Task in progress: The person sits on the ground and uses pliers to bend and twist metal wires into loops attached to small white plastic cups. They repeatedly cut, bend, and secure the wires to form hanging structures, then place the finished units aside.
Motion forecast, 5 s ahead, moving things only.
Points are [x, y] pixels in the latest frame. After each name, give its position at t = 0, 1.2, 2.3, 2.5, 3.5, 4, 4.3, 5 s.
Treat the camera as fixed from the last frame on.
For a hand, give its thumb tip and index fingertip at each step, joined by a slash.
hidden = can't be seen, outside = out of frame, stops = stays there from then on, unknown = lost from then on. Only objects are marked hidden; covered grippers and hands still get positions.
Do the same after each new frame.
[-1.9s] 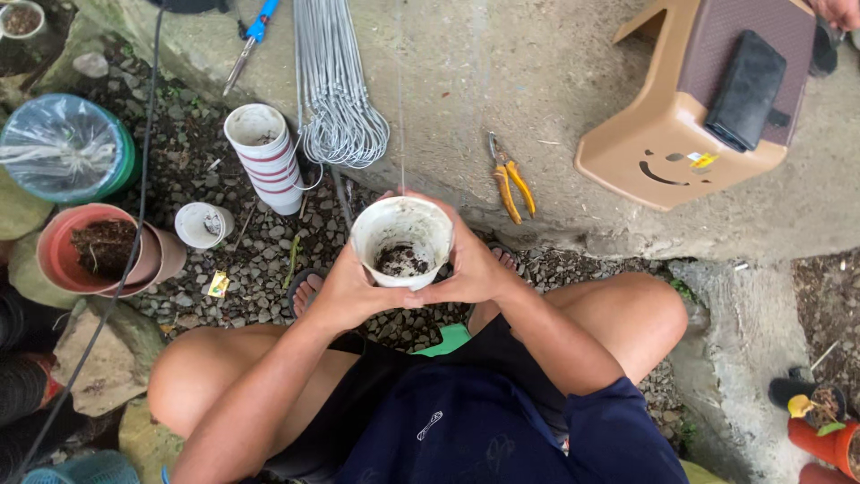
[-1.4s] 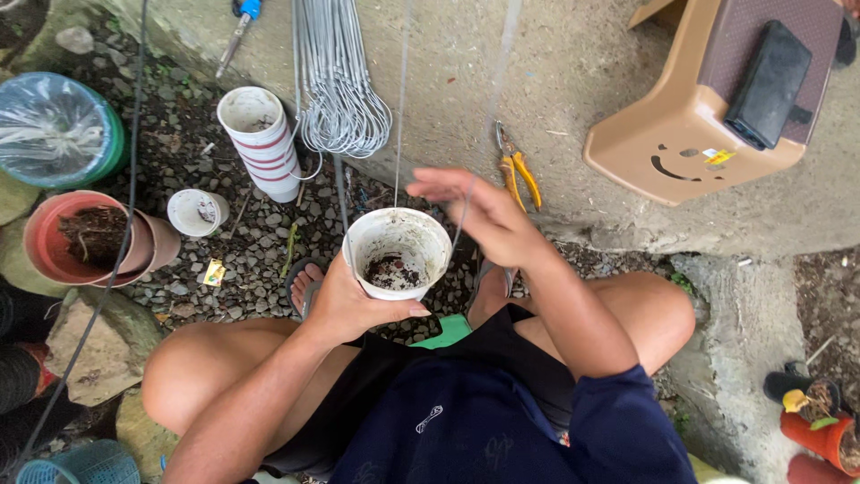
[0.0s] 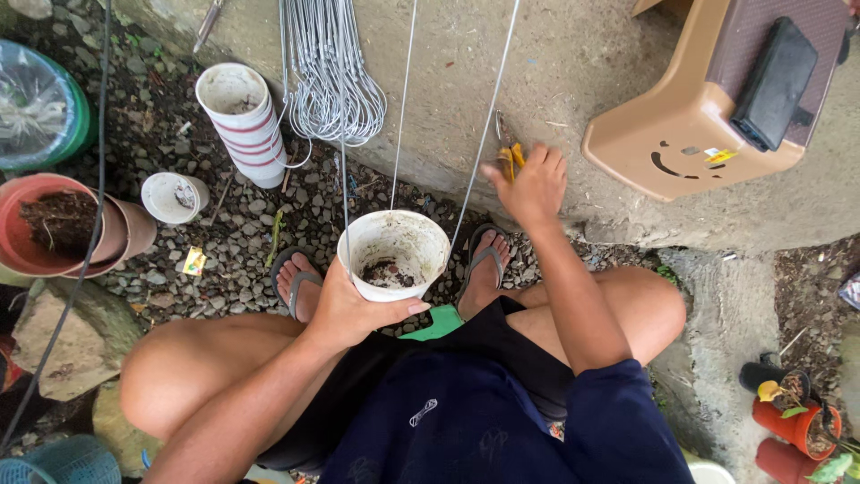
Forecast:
white plastic cup with hanger wires: [392, 257] [410, 269] stops
yellow-handled pliers: [509, 151] [486, 205] [457, 215] [456, 215] [456, 205] [453, 209] stops
left hand: [423, 307]/[402, 231] [437, 322]/[401, 232] [441, 320]/[405, 232] [442, 319]/[403, 232] [441, 323]/[407, 233] [442, 317]/[404, 233] stops
right hand: [484, 167]/[535, 143] [540, 227]/[504, 209] [504, 223]/[499, 212] [505, 223]/[504, 211] [501, 206]/[487, 192] [498, 230]/[489, 207] [496, 223]/[501, 208] [482, 231]/[495, 201]

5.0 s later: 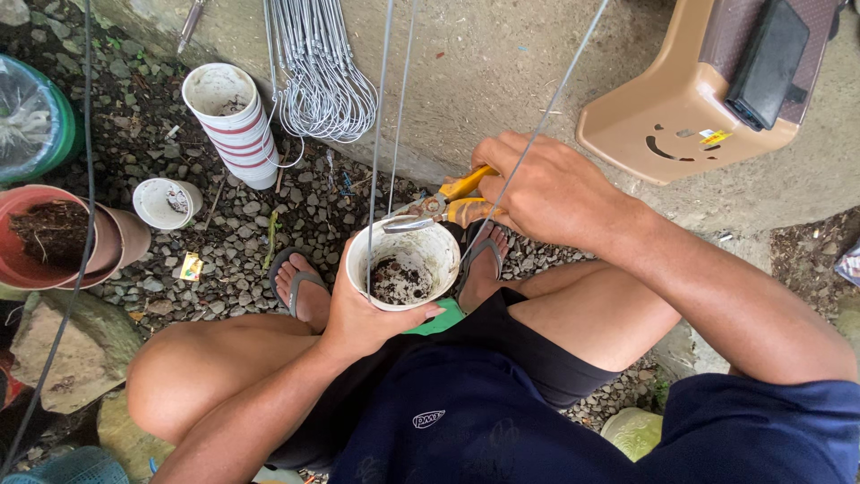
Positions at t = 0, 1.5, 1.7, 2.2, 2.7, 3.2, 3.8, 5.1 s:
right hand: [476, 224]/[489, 194] [501, 200]/[506, 181] [501, 197]/[508, 180] [509, 193]/[515, 180] [486, 191]/[485, 155] [486, 185]/[493, 162] [489, 205]/[498, 174] [507, 197]/[513, 185]

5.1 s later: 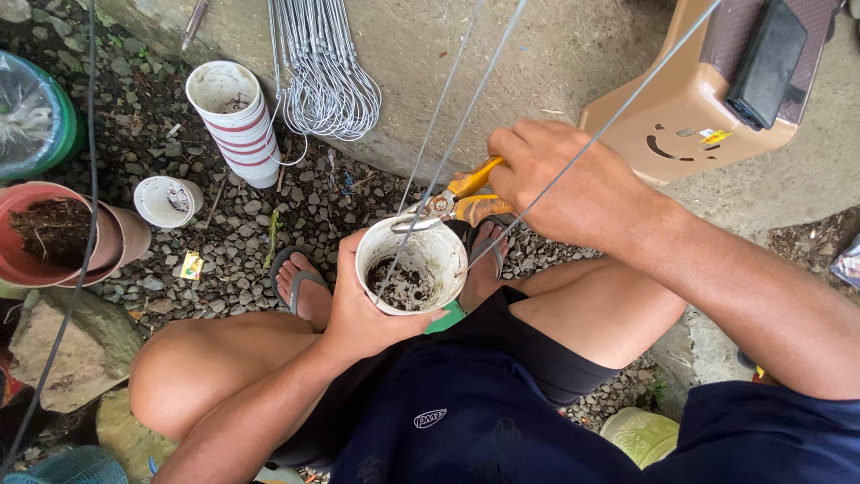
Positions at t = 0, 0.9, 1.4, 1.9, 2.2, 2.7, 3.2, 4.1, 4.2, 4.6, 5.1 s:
white plastic cup with hanger wires: [411, 265] [410, 266] [410, 264] [406, 264] [406, 263] [409, 265] [390, 247] [367, 215] [359, 219] [355, 223] [349, 221]
yellow-handled pliers: [449, 202] [450, 198] [450, 198] [448, 201] [449, 200] [452, 202] [479, 170] [466, 212] [462, 225] [465, 245] [463, 247]
left hand: [441, 314]/[388, 233] [441, 311]/[387, 230] [441, 312]/[387, 229] [438, 312]/[388, 230] [438, 311]/[387, 229] [439, 312]/[388, 231] [424, 297]/[373, 210] [420, 291]/[311, 172] [412, 278]/[314, 168] [397, 266]/[320, 188] [391, 260]/[318, 191]
right hand: [509, 196]/[515, 184] [502, 186]/[515, 176] [506, 187]/[522, 179] [501, 192]/[522, 178] [492, 202]/[524, 181] [500, 196]/[518, 180] [473, 197]/[467, 189] [421, 222]/[405, 195] [414, 233]/[400, 203] [415, 253]/[408, 222] [414, 259]/[407, 226]

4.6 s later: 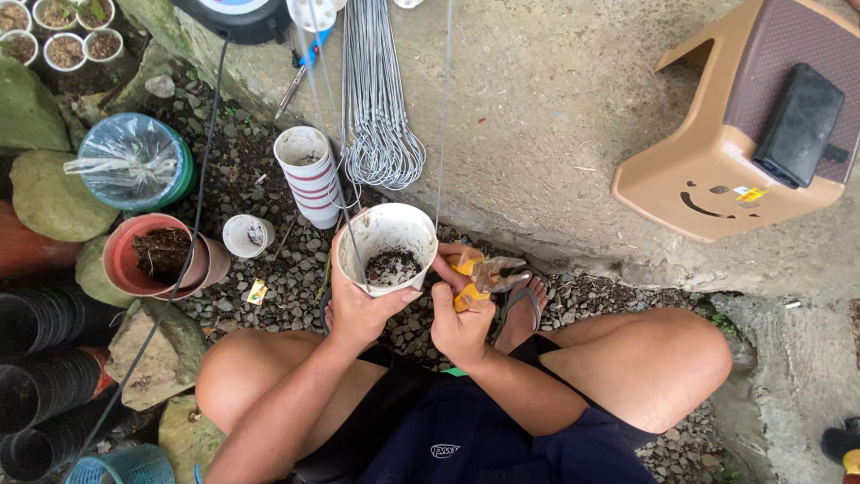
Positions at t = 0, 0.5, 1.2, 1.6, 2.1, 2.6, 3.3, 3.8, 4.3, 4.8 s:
white plastic cup with hanger wires: [387, 250] [382, 248] [414, 275] [415, 279] [423, 280] stops
yellow-handled pliers: [481, 278] [478, 279] [483, 213] [462, 216] [460, 212] [456, 216] [460, 223] stops
left hand: [418, 291]/[363, 219] [414, 285]/[361, 221] [426, 331]/[399, 240] [426, 333]/[404, 243] [432, 332]/[408, 246] [430, 330]/[405, 246] [433, 334]/[407, 249] stops
right hand: [435, 280]/[433, 254] [433, 285]/[431, 256] [521, 229]/[511, 204] [506, 222]/[497, 198] [512, 203]/[506, 181] [513, 211]/[518, 193] [517, 225]/[526, 217] [515, 228]/[525, 216] [515, 228]/[525, 210] [518, 221]/[525, 204]

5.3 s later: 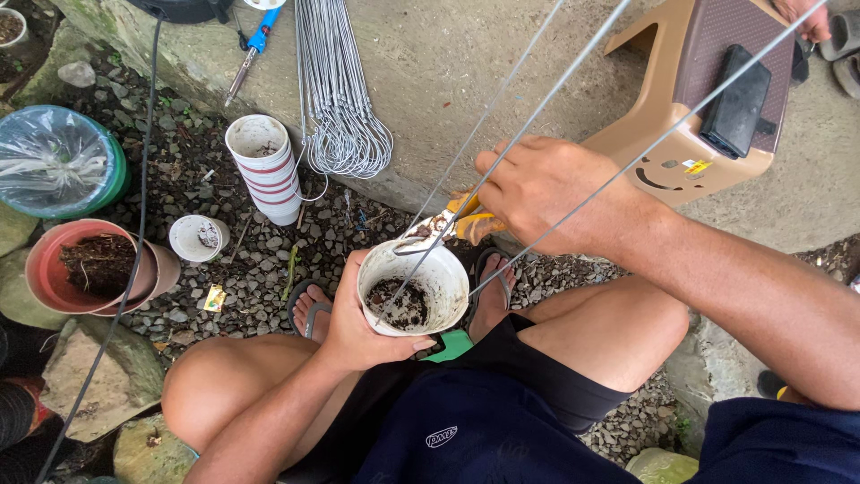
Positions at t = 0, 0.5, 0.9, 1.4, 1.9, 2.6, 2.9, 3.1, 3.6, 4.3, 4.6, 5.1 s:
right hand: [502, 215]/[509, 195] [497, 222]/[505, 200] [505, 220]/[524, 202] [505, 224]/[522, 205] [517, 199]/[523, 183] [517, 211]/[528, 200] [512, 209]/[521, 190] [515, 210]/[520, 192] [516, 213]/[532, 202] [490, 222]/[502, 187] [492, 219]/[494, 182] [495, 219]/[508, 189]

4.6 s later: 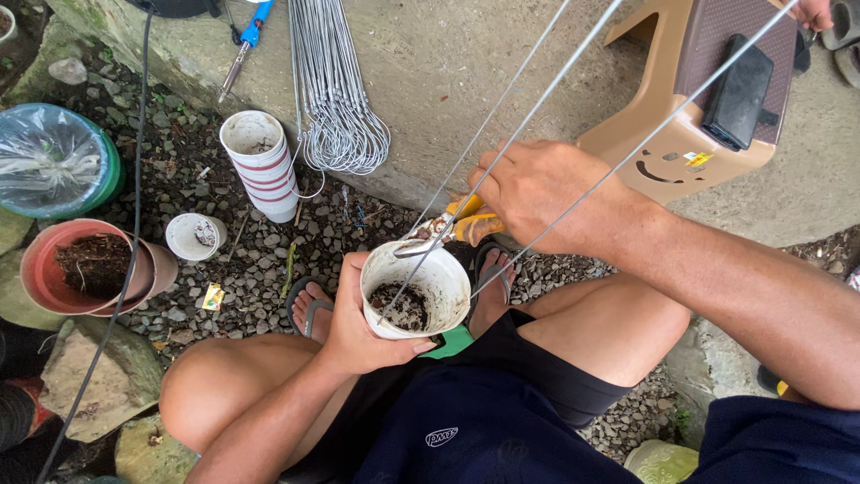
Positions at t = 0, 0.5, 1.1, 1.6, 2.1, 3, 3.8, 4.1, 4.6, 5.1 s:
right hand: [487, 220]/[490, 182] [491, 220]/[503, 189] [513, 218]/[519, 198] [514, 217]/[524, 202] [508, 226]/[521, 211] [501, 233]/[526, 207] [495, 241]/[520, 217] [508, 219]/[527, 206] [511, 209]/[528, 198] [507, 216]/[524, 198]

